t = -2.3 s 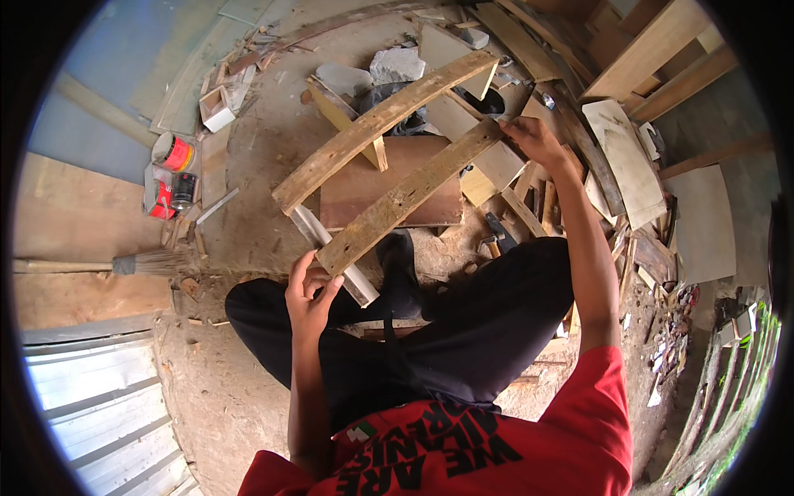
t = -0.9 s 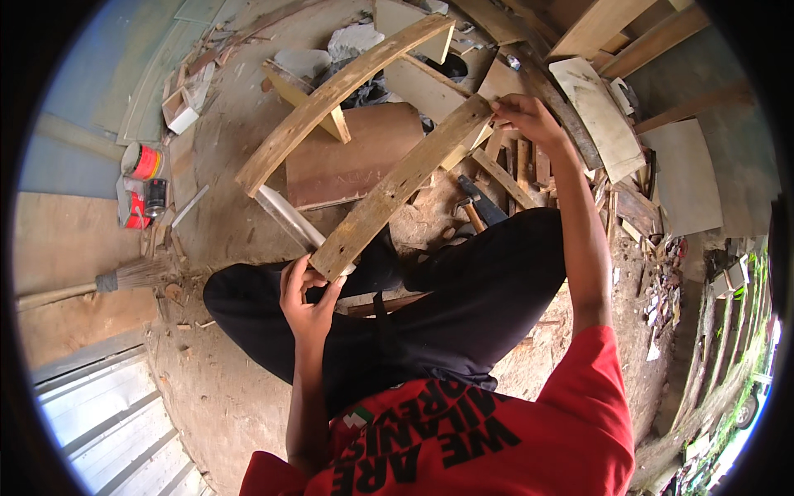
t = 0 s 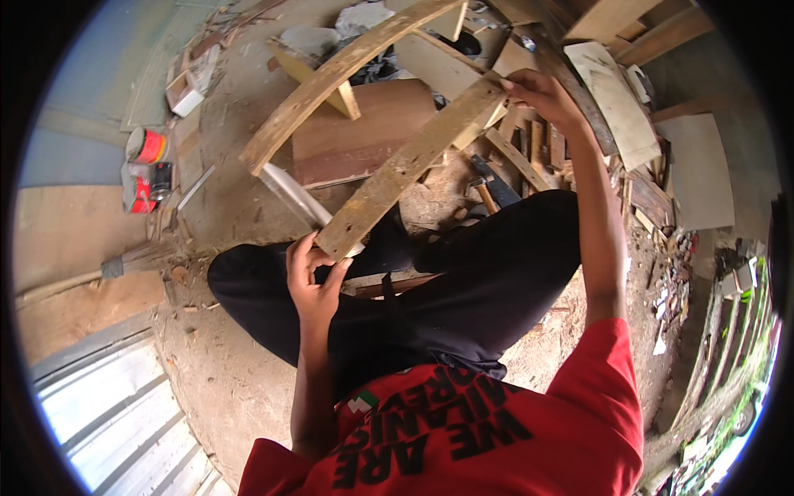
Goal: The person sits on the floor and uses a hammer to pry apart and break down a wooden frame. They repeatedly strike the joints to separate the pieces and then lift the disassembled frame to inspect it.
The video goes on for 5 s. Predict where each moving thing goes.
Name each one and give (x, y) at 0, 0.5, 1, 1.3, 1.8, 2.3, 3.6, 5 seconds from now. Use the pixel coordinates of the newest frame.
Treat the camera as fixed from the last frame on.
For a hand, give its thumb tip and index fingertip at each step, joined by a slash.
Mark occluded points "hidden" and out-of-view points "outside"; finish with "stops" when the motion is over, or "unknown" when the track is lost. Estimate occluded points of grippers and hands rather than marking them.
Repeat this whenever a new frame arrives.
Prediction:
wooden frame with white panels: (382, 126) (390, 121) (381, 129) (378, 131) (385, 127) (383, 127) (399, 116) (378, 123)
left hand: (345, 260)/(317, 232) (347, 260)/(318, 230) (330, 261)/(310, 227) (341, 262)/(315, 231) (353, 260)/(318, 230) (357, 260)/(322, 230) (437, 176)/(447, 132) (280, 188)/(276, 184)
right hand: (509, 86)/(505, 84) (511, 79)/(506, 80) (510, 82)/(507, 82) (512, 78)/(509, 81) (514, 74)/(508, 83) (509, 74)/(506, 82) (494, 146)/(509, 122) (487, 114)/(493, 108)

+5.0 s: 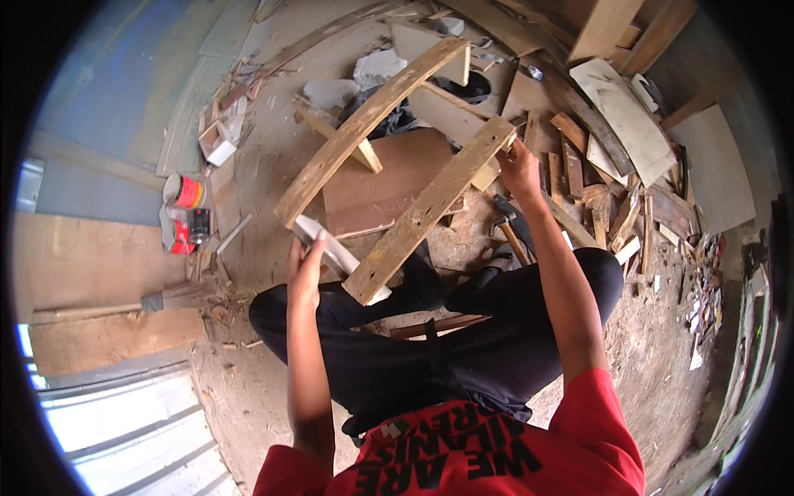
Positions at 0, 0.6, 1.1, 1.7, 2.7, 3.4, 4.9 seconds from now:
wooden frame with white panels: (397, 171) (385, 151) (382, 152) (382, 165) (383, 158) (383, 154) (407, 146)
small wooden stool with brown plywood top: (385, 184) (385, 184) (385, 184) (385, 184) (385, 184) (385, 184) (277, 216)
left hand: (313, 236)/(309, 232) (294, 202)/(293, 188) (284, 150)/(291, 123) (290, 144)/(299, 117) (291, 146)/(289, 120) (291, 161)/(281, 141) (249, 251)/(255, 241)
right hand: (497, 150)/(503, 143) (487, 164)/(500, 169) (465, 229)/(476, 201) (441, 251)/(459, 223) (441, 112)/(479, 118) (429, 106)/(463, 97) (486, 139)/(511, 122)

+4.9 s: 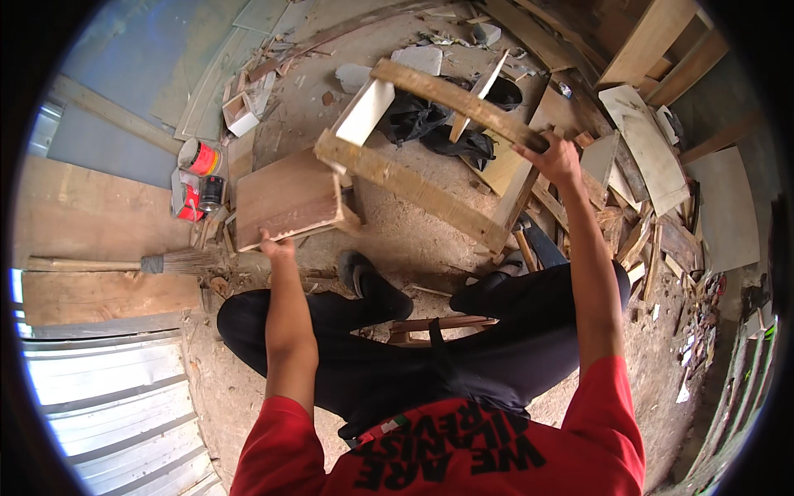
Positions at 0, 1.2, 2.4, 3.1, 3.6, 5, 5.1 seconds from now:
wooden frame with white panels: (437, 146) (408, 213) (491, 170) (591, 143) (574, 137) (462, 178) (451, 182)
small wooden stool with brown plywood top: (293, 198) (268, 200) stops
pale yellow plywood piece: (501, 165) (501, 165) (501, 165) (509, 131) (545, 95) stops
large black plastic bag: (419, 119) (419, 119) (419, 119) (419, 119) (419, 119) (378, 104) (374, 104)
left hand: (259, 229)/(266, 220) (277, 239)/(288, 252) (344, 219)/(345, 214) (519, 181)/(495, 162) (476, 173)/(477, 138) (336, 90)/(336, 101) (330, 89)/(326, 100)
right hand: (515, 150)/(540, 137) (458, 196)/(475, 171) (554, 155)/(573, 130) (636, 179)/(653, 191) (624, 162)/(642, 171) (535, 164)/(551, 143) (521, 166)/(535, 141)

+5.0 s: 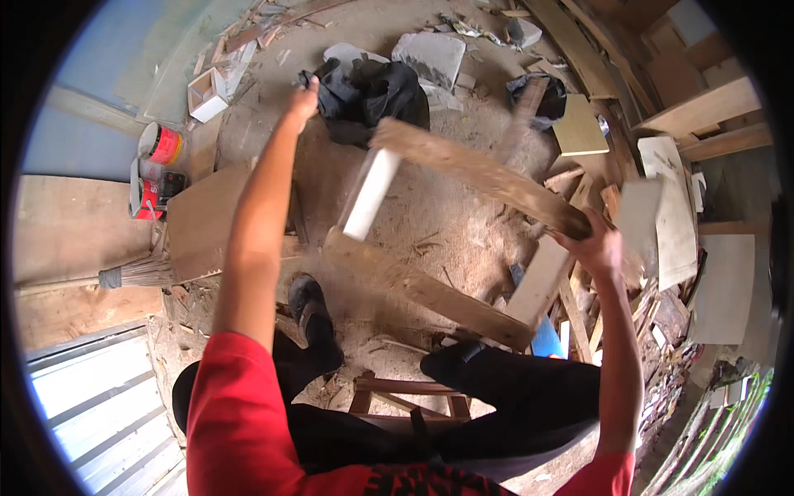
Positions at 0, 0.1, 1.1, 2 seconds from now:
wooden frame with white panels: (462, 229) (447, 233) (418, 221) (427, 217)
left hand: (316, 76)/(316, 88) (307, 76)/(303, 87) (343, 197)/(330, 164) (337, 206)/(312, 177)
right hand: (557, 236)/(583, 210) (540, 235)/(565, 204) (469, 209)/(494, 183) (498, 234)/(500, 242)

